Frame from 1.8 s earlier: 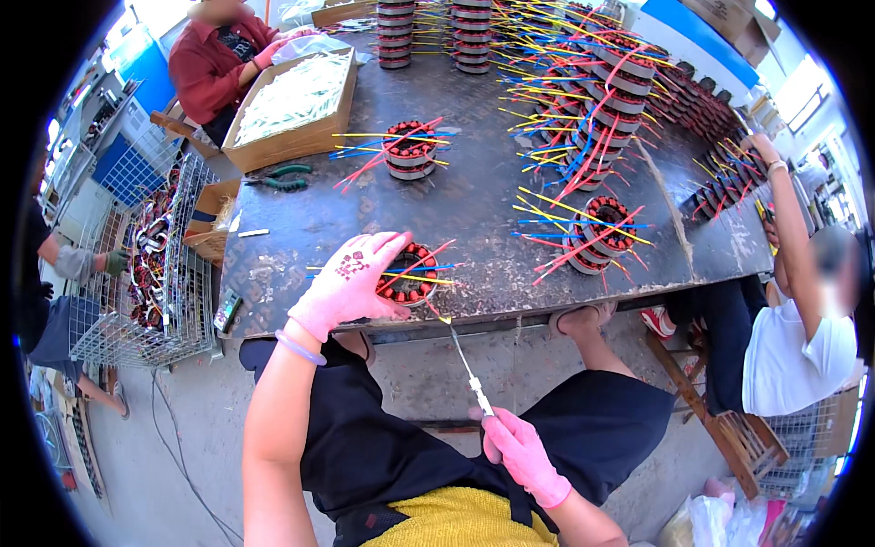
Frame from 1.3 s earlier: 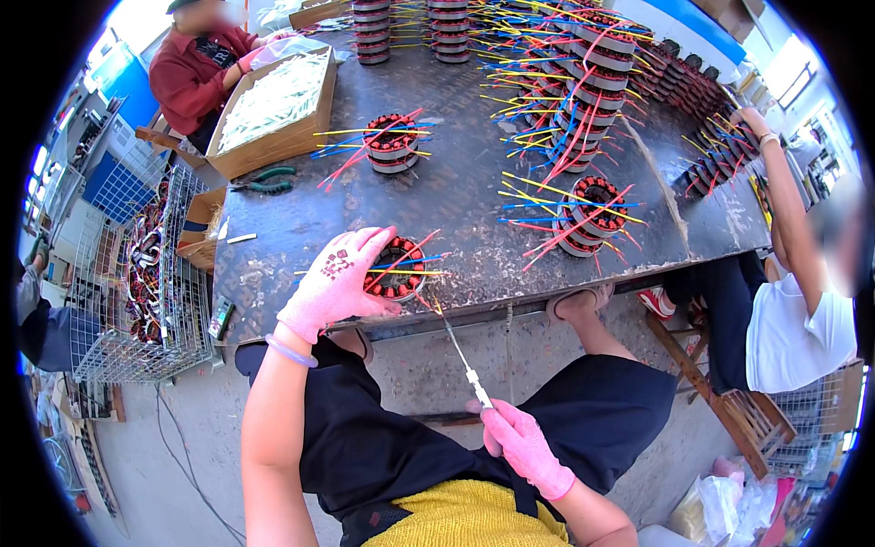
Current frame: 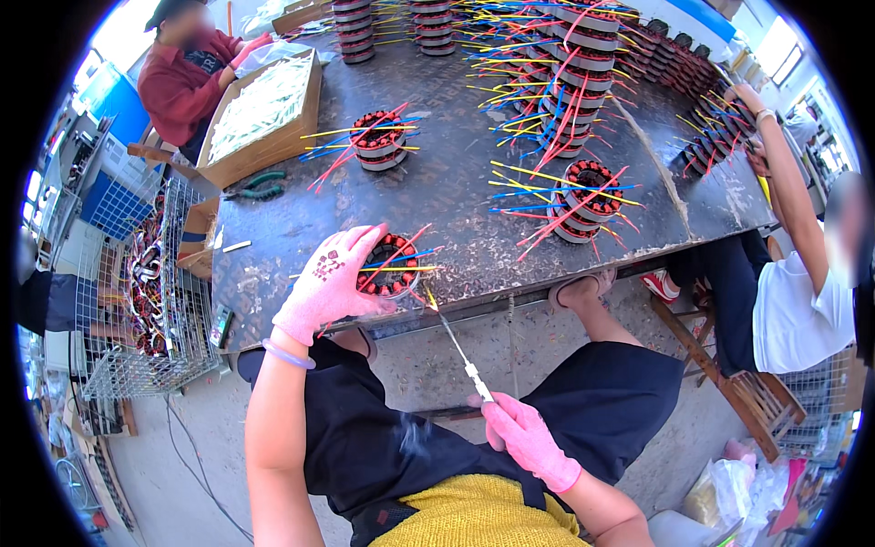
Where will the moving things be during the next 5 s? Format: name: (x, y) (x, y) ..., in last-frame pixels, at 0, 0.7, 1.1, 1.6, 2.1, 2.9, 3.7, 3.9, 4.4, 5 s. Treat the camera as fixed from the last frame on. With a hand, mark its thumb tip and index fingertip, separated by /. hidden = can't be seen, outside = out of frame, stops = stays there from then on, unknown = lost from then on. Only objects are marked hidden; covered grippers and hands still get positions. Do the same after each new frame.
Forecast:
left hand: (387, 307)/(384, 227) (386, 307)/(383, 226) (385, 307)/(383, 227) (387, 307)/(383, 226) (388, 308)/(384, 226) (387, 315)/(400, 234) (383, 318)/(397, 236) unknown

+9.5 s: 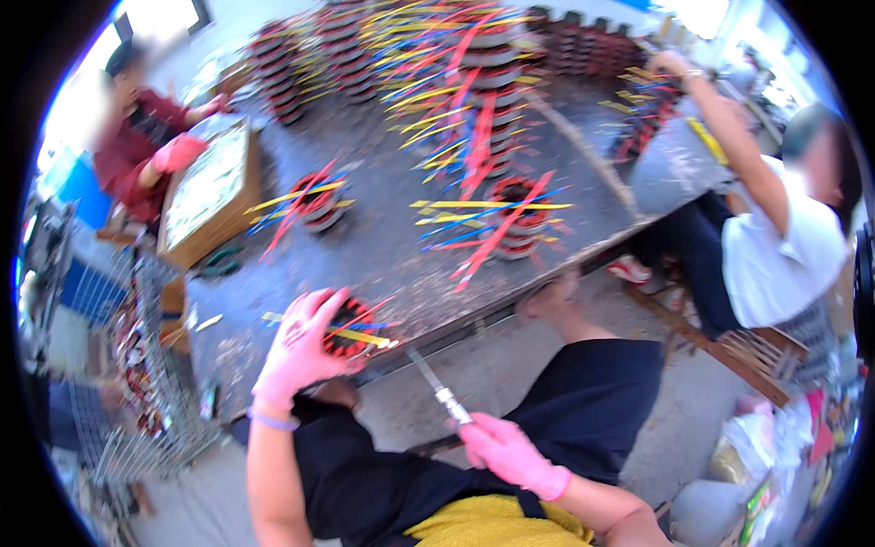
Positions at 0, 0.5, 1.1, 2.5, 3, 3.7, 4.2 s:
small gas torch with white handle: (453, 405) (447, 400) (444, 400) (446, 397) (445, 397) (442, 396) (438, 395)
right hand: (461, 429)/(446, 426) (456, 421)/(440, 427) (453, 421)/(440, 429) (455, 419)/(441, 425) (453, 417)/(445, 431) stops

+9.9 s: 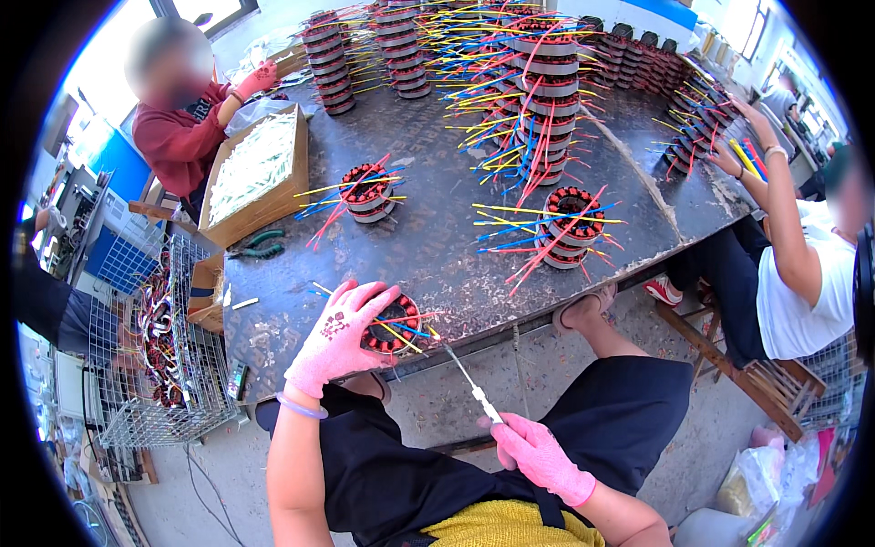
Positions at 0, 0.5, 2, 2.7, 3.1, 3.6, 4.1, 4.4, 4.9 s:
motor stator with red coils and colored lead wires: (390, 324) (389, 323) (368, 295) (367, 296) (367, 296) (365, 326) (373, 329) (371, 331) (357, 357)
small gas torch with white handle: (485, 403) (486, 402) (479, 403) (480, 401) (482, 402) (497, 408) (496, 406) (500, 401) (528, 385)
left hand: (388, 364)/(396, 289) (389, 362)/(397, 289) (375, 314)/(349, 271) (376, 312)/(348, 271) (378, 312)/(348, 269) (376, 364)/(364, 289) (378, 370)/(375, 292) (379, 371)/(370, 295) (364, 411)/(359, 311)
right hand: (496, 429)/(479, 427) (498, 427)/(479, 427) (496, 429)/(470, 429) (495, 428)/(469, 426) (499, 426)/(472, 427) (508, 434)/(489, 429) (506, 431)/(488, 427) (511, 428)/(494, 422) (535, 415)/(518, 408)

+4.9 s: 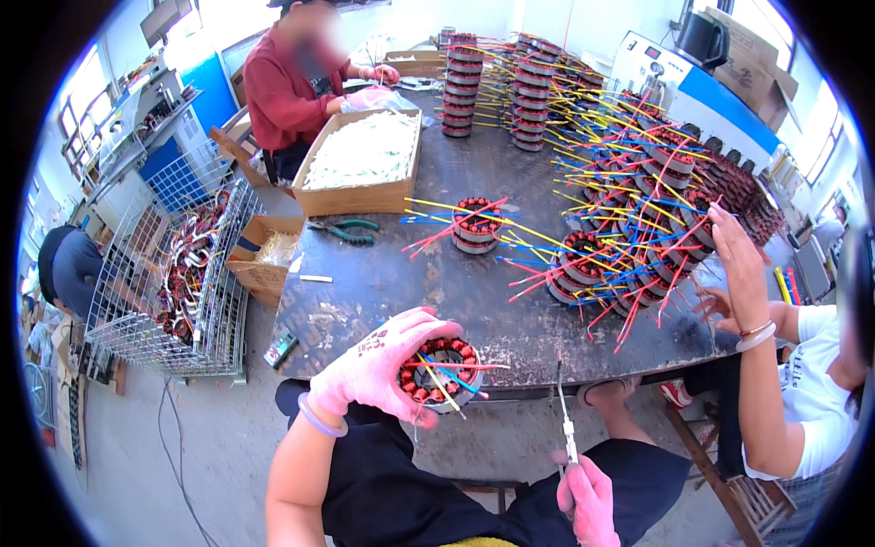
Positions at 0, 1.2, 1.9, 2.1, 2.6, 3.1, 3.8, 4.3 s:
motor stator with red coils and colored lead wires: (439, 372) (458, 355) (458, 355) (459, 354) (458, 355) hidden hidden (457, 355)
small gas torch with white handle: (570, 440) (524, 450) stops
left hand: (426, 423)/(457, 331) (450, 393)/(467, 322) stops
right hand: (570, 467)/(552, 459) (529, 476)/(512, 471) stops

